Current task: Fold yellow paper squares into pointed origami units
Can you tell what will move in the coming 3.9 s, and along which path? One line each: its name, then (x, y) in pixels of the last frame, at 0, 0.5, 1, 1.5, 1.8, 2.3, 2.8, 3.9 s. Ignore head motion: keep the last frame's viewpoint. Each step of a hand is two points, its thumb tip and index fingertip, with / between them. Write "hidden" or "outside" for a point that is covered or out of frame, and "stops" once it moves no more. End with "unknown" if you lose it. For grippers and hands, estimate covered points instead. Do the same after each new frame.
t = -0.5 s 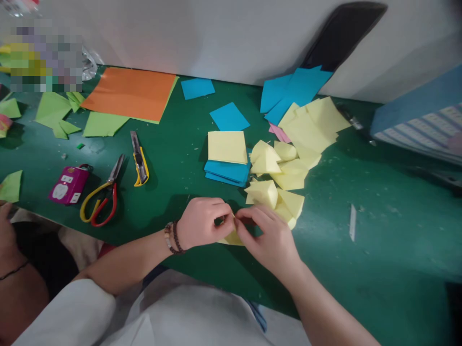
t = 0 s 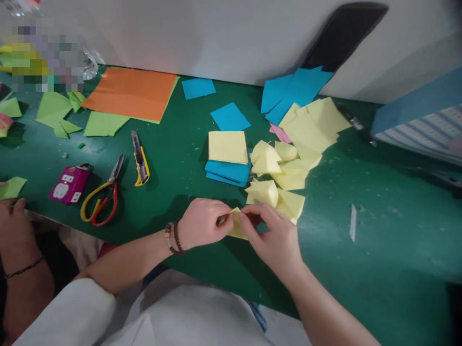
folded yellow origami unit: (236, 224) (230, 215) (233, 214) (240, 211) (257, 214) (240, 201) (244, 210) (279, 216)
left hand: (233, 213)/(222, 225) (227, 212)/(239, 211) (233, 212)/(243, 197) (237, 215)/(245, 190) (235, 203)/(236, 204) (243, 220)/(237, 220) (244, 233)/(242, 218) (227, 188)/(232, 200)
right hand: (243, 212)/(243, 215) (239, 215)/(240, 217) (246, 213)/(244, 207) (251, 210)/(253, 205) (265, 211)/(269, 211) (274, 206)/(275, 191) (245, 217)/(253, 197) (306, 195)/(302, 190)

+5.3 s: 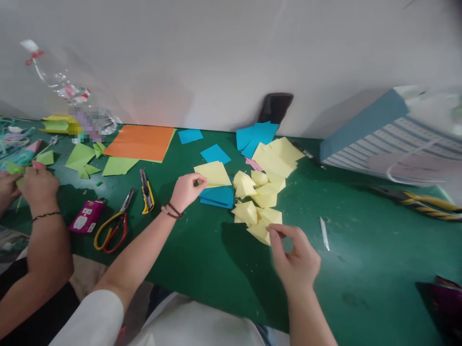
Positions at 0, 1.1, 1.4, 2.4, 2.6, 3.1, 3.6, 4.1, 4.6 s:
yellow paper square: (212, 174) (219, 250) stops
left hand: (207, 181)/(207, 183) (206, 261)/(211, 248) (207, 255)/(216, 249) (210, 249)/(217, 240) (211, 250)/(217, 241) (213, 257)/(218, 244) (213, 257)/(217, 242) (211, 255)/(216, 242) (204, 244)/(216, 244)
right hand: (273, 229)/(270, 228) (233, 260)/(230, 250) (231, 250)/(228, 244) (232, 249)/(227, 243) (232, 250)/(227, 242) (232, 281)/(224, 270) (224, 296)/(218, 278) (252, 288)/(253, 279) (237, 263)/(237, 266)

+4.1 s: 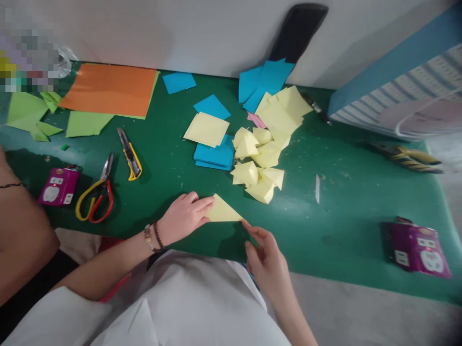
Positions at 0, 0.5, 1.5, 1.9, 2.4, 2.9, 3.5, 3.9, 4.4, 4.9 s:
yellow paper square: (219, 210) (217, 210) (220, 213) (224, 221) (220, 222) (216, 211) stops
left hand: (208, 216)/(213, 204) (201, 207)/(212, 206) (207, 219)/(217, 206) (208, 213)/(217, 219) (200, 228)/(212, 223) (209, 218)/(203, 227) (208, 211)/(215, 204) stops
right hand: (248, 240)/(248, 233) (235, 221)/(234, 224) (232, 220)/(238, 210) (242, 236)/(231, 231) (236, 226)/(226, 225) (230, 210)/(225, 204) (230, 208)/(222, 206) stops

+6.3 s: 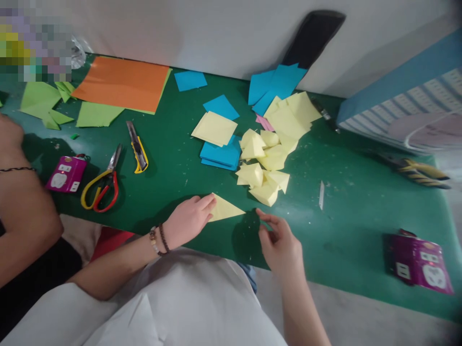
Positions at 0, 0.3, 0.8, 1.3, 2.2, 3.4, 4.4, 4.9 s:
yellow paper square: (222, 209) (218, 209) (220, 208) (217, 209) (218, 220) (215, 215) stops
left hand: (210, 213)/(216, 203) (204, 208)/(215, 204) (204, 207)/(214, 205) (205, 212)/(214, 203) (203, 213)/(210, 224) (209, 218)/(210, 211) stops
right hand: (260, 225)/(260, 221) (238, 214)/(237, 217) (206, 222)/(206, 229) (217, 222)/(216, 217) (231, 240)/(226, 231) (228, 214)/(224, 208) (227, 214)/(225, 209) (232, 216)/(230, 210)

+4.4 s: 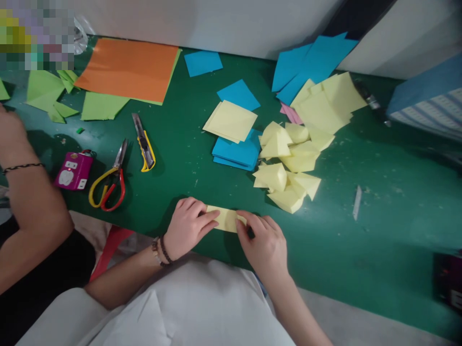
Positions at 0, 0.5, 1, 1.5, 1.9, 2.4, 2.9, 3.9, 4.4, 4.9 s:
yellow paper square: (226, 219) (227, 219) (227, 221) (227, 220) (230, 216) (229, 215) (229, 224) (226, 230) (222, 227) (219, 214)
left hand: (217, 222)/(219, 214) (214, 222)/(219, 213) (215, 222)/(220, 213) (215, 222)/(219, 212) (219, 227)/(220, 215) (210, 221)/(219, 215) (216, 228)/(222, 216) (223, 235)/(221, 236) (203, 232)/(213, 235) (208, 221)/(209, 212)
right hand: (241, 219)/(238, 214) (247, 224)/(245, 216) (222, 264)/(218, 251) (249, 264)/(248, 253) (243, 231)/(242, 230) (219, 232)/(218, 237) (250, 224)/(255, 210) (238, 258)/(227, 254) (241, 243)/(225, 240) (234, 217)/(230, 210)

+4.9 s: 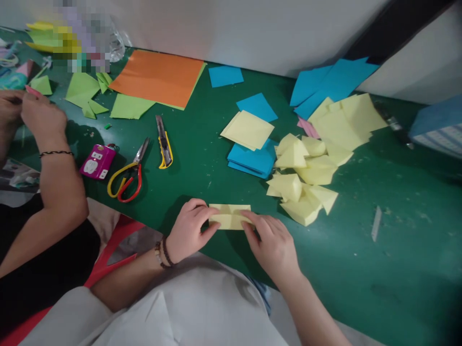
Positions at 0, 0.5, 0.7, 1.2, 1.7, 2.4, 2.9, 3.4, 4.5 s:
left hand: (219, 223)/(220, 214) (222, 216)/(224, 213) (220, 214)/(224, 212) (219, 214)/(224, 211) (218, 214)/(228, 207) (219, 216)/(224, 208) stops
right hand: (246, 222)/(241, 214) (242, 210)/(238, 207) (242, 210)/(238, 207) (242, 210)/(237, 207) (243, 210)/(236, 207) (244, 211)/(239, 206) (232, 257)/(226, 247) (263, 250)/(262, 242) (233, 225)/(233, 226)

